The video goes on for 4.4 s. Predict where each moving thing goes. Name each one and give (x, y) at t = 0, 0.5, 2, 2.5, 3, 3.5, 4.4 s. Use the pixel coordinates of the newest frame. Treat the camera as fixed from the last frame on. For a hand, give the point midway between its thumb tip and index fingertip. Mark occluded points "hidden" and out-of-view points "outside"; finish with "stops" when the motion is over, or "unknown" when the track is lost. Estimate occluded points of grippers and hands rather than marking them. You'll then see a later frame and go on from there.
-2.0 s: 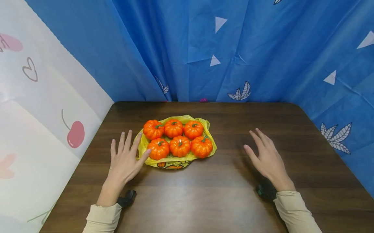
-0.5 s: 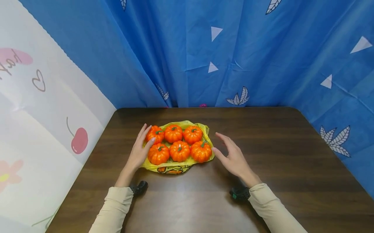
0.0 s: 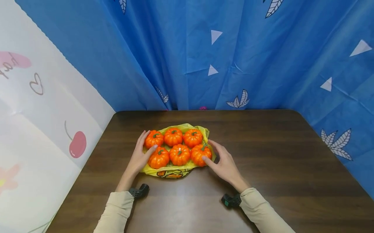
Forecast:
small orange pumpkin: (201, 155) (201, 154) (204, 154) (205, 155) (205, 155) (209, 151) (222, 143)
right hand: (205, 150) (203, 154) (205, 156) (205, 157) (206, 157) (210, 154) (224, 146)

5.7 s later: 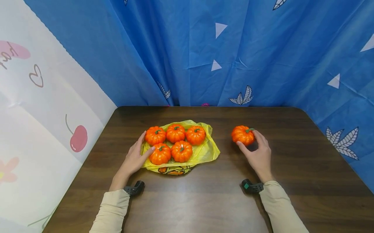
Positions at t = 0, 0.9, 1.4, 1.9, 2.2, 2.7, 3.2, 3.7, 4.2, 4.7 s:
right hand: (246, 137) (245, 139) (245, 139) (245, 138) (247, 137) (243, 136) (234, 136) (225, 135) (219, 138) (209, 140)

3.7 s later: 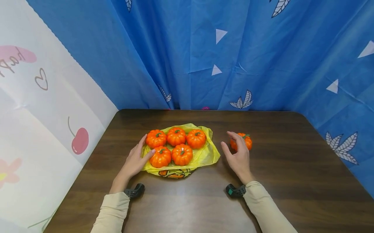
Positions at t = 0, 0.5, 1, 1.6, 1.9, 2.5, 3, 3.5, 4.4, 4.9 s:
right hand: (226, 138) (219, 141) (210, 143) (195, 154) (191, 156) (189, 159) stops

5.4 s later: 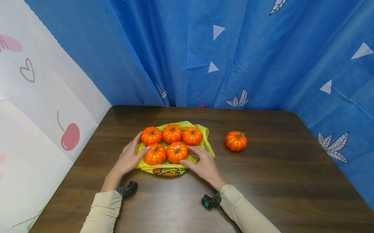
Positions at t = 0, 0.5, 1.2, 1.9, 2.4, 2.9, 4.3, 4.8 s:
small orange pumpkin: (177, 152) (178, 152) (177, 152) (179, 147) (188, 139) (192, 136) (227, 125) (241, 124)
right hand: (182, 156) (183, 156) (183, 155) (185, 151) (194, 143) (200, 140) (237, 128) (252, 127)

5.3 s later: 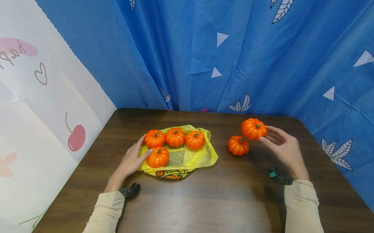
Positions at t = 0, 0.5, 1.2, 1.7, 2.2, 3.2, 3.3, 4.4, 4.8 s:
small orange pumpkin: (254, 129) (263, 133) (263, 141) (261, 146) stops
right hand: (264, 133) (275, 137) (276, 145) (273, 150) (271, 152) (272, 150) (274, 149) (268, 145) (259, 145)

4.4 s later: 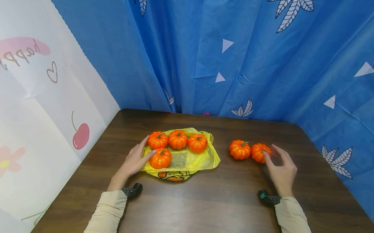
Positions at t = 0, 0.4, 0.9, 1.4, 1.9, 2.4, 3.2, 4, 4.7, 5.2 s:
right hand: (270, 150) (260, 149) (247, 150) (232, 151) (217, 152) (205, 152) (203, 146) stops

